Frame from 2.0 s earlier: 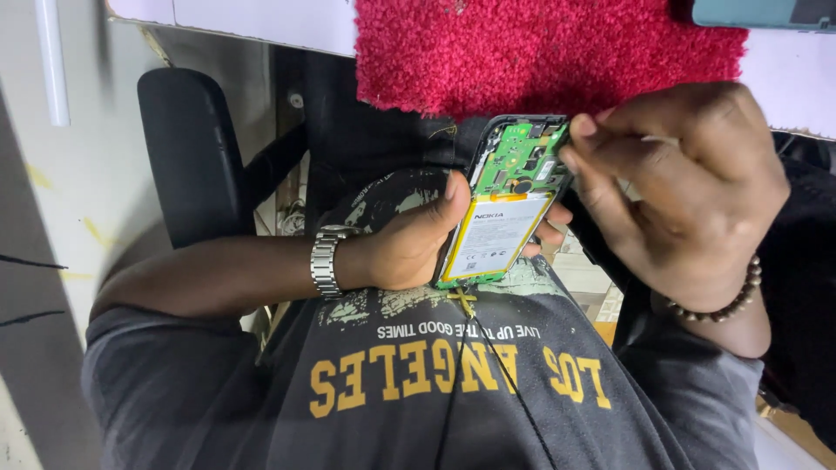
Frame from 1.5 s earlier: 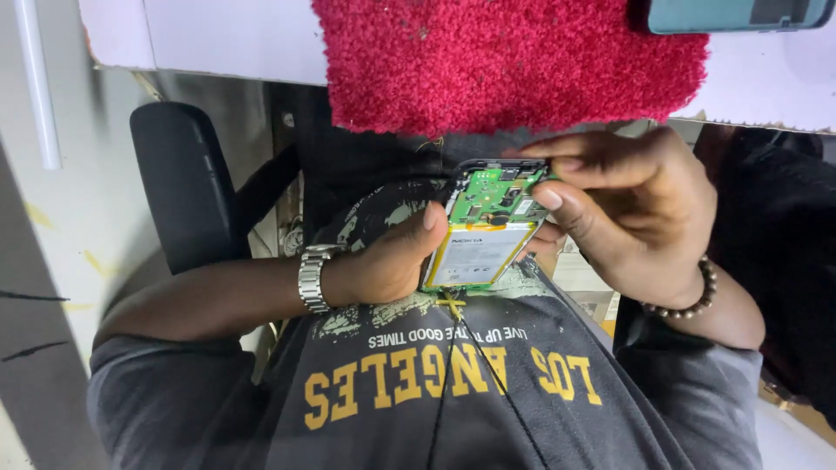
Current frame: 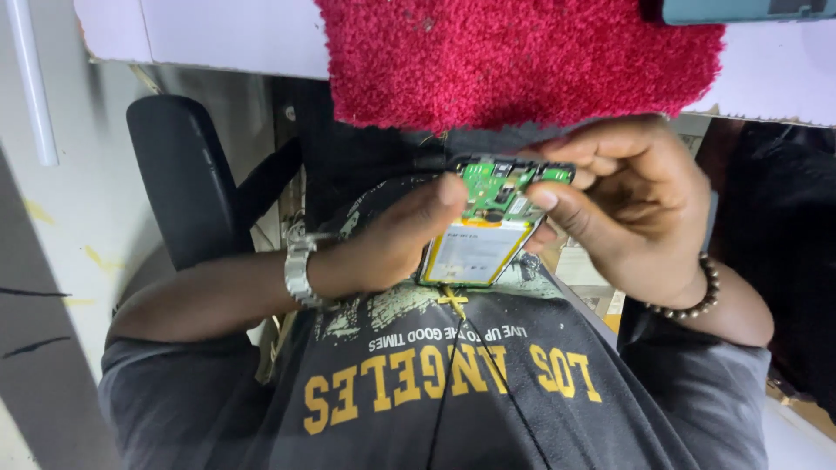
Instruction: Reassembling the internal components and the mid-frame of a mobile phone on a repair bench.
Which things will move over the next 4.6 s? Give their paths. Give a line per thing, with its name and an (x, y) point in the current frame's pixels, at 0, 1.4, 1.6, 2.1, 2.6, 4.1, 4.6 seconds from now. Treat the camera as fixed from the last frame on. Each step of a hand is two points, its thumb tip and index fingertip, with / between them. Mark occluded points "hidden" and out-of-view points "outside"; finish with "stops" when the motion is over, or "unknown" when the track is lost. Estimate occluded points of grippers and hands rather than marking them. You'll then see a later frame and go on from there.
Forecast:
opened Nokia phone body with battery: (489, 228) (481, 206) (479, 207) (475, 215) (502, 241) (491, 231) (495, 239)
green phone motherboard: (503, 191) (492, 165) (488, 167) (479, 173) (499, 221) (502, 206) (500, 216)
left hand: (456, 188)/(518, 197) (432, 147)/(536, 194) (432, 150)/(536, 197) (439, 167)/(523, 185) (490, 237)/(514, 205) (454, 203)/(461, 179) (453, 217)/(458, 190)
right hand: (537, 198)/(561, 155) (529, 137)/(531, 127) (530, 147)/(535, 136) (512, 185)/(523, 140) (545, 231)/(559, 219) (566, 212)/(534, 178) (542, 217)/(537, 198)

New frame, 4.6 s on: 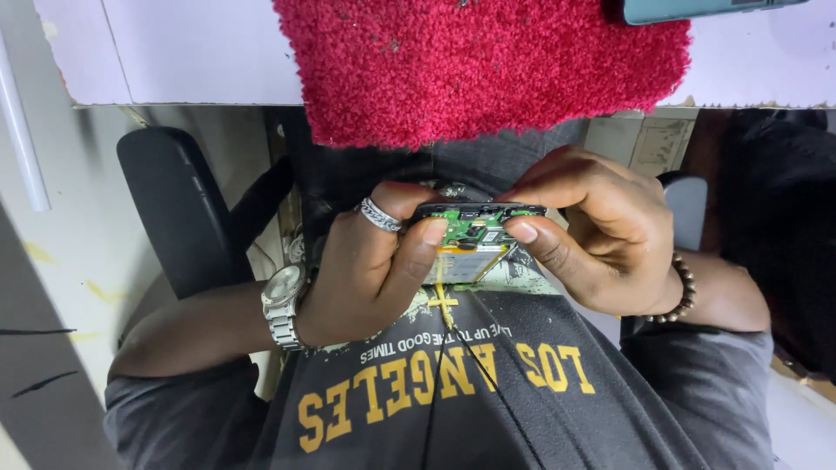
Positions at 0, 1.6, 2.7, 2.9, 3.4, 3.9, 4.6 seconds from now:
opened Nokia phone body with battery: (473, 248) (437, 40) (457, 35) (461, 36) (458, 44) (445, 55) (446, 58)
green phone motherboard: (473, 227) (361, 9) (370, 16) stops
left hand: (431, 229)/(436, 202) (398, 101)/(391, 44) (402, 68)/(391, 50) (400, 71)/(398, 57) (394, 69)/(398, 64) (436, 90)/(457, 90) (429, 89)/(452, 95)

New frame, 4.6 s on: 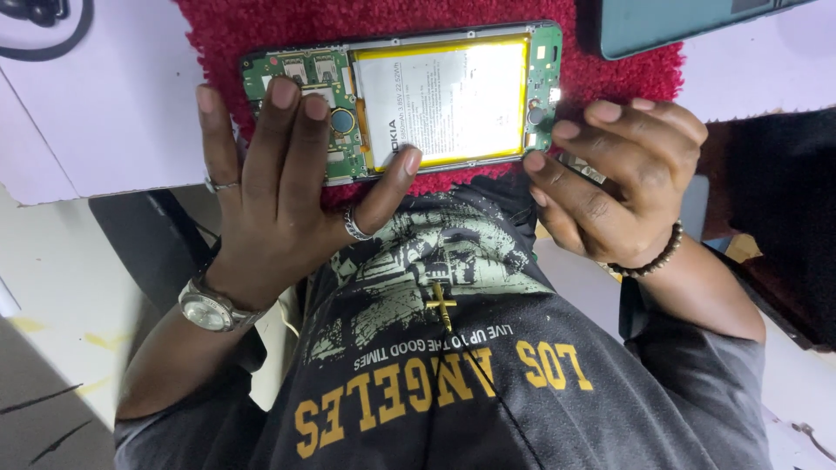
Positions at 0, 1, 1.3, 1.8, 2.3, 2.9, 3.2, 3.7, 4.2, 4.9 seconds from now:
left hand: (393, 126)/(408, 156) (394, 129)/(405, 149) (403, 133)/(406, 149) (411, 132)/(405, 148) (414, 129)/(401, 148) (437, 168)/(436, 155) (433, 196)/(425, 170) (408, 185)/(417, 172) (432, 194)/(417, 174) (421, 184)/(418, 176)
right hand: (541, 189)/(533, 163) (527, 190)/(521, 167) (520, 178)/(510, 167) (490, 170)/(485, 165) (488, 179)/(465, 171) (486, 170)/(465, 176) (493, 170)/(467, 177) (485, 164)/(463, 176) (490, 163)/(471, 170) (471, 175)/(463, 174)

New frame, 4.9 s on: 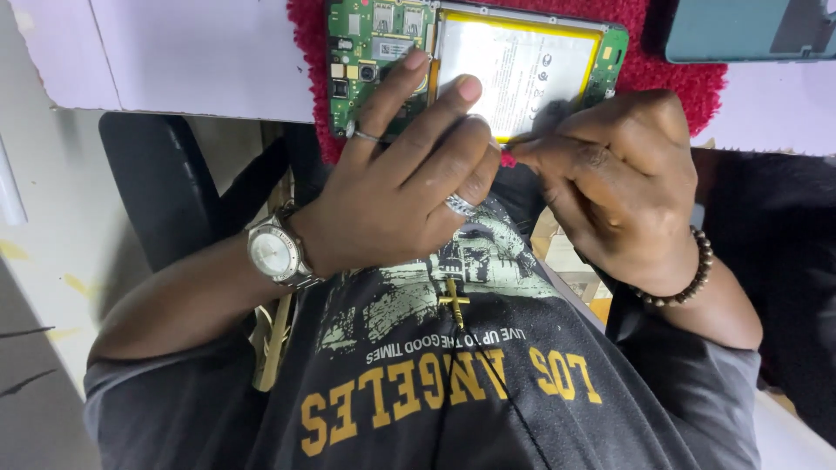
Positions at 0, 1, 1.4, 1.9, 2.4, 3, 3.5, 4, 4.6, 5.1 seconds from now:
left hand: (489, 153)/(479, 148) (449, 167)/(456, 124) (440, 166)/(457, 105) (438, 151)/(449, 132) (429, 168)/(454, 118) (443, 151)/(450, 142) (450, 125)/(454, 150) (470, 196)/(473, 140) (460, 205)/(386, 42) (390, 79)/(391, 41)
right hand: (532, 155)/(523, 153) (511, 155)/(497, 145) (486, 152)/(479, 142) (480, 151)/(471, 142) (482, 148)/(484, 140) (545, 165)/(547, 161) (711, 249)/(736, 215) (671, 449)/(812, 417) (483, 32)/(440, 36) (430, 52)/(422, 43)

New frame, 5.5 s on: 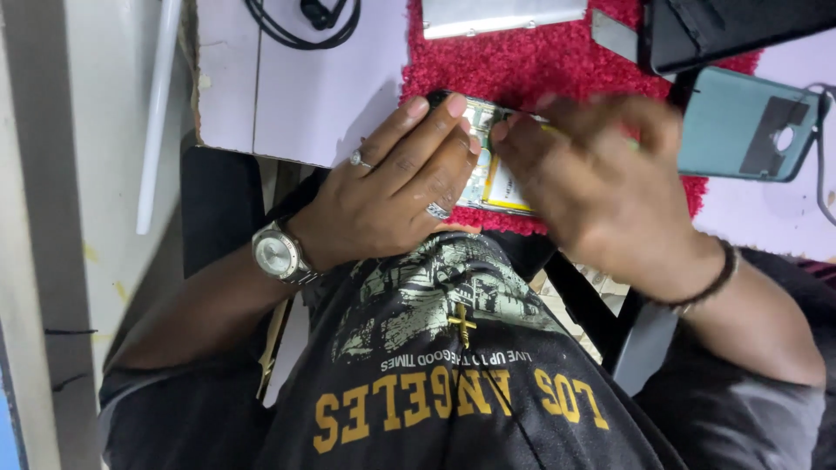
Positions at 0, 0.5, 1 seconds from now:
left hand: (465, 162)/(475, 138) (481, 196)/(479, 139) (500, 231)/(473, 137)
right hand: (504, 150)/(498, 149) (510, 152)/(487, 136) (508, 150)/(499, 126)

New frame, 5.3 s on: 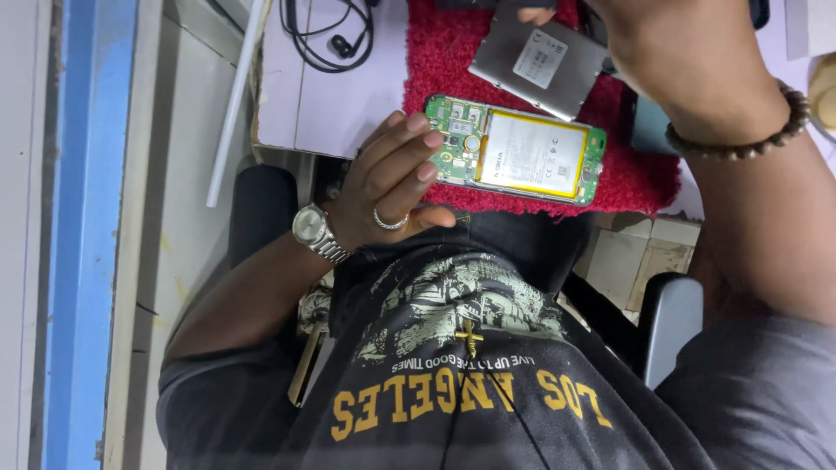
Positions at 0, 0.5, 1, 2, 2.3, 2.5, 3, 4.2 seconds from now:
black plastic mid-frame cover: hidden hidden (443, 134) (458, 144) (455, 143) (458, 143) (461, 143) (462, 138)
small flat metal pry tool: hidden hidden hidden (567, 162) (552, 168) (551, 167) (550, 181) hidden
left hand: (456, 225)/(435, 171) (418, 178)/(410, 112) (428, 158)/(411, 82) (461, 201)/(454, 133) (442, 183)/(475, 142) (440, 176)/(475, 142) (451, 182)/(471, 136) (434, 173)/(471, 140)

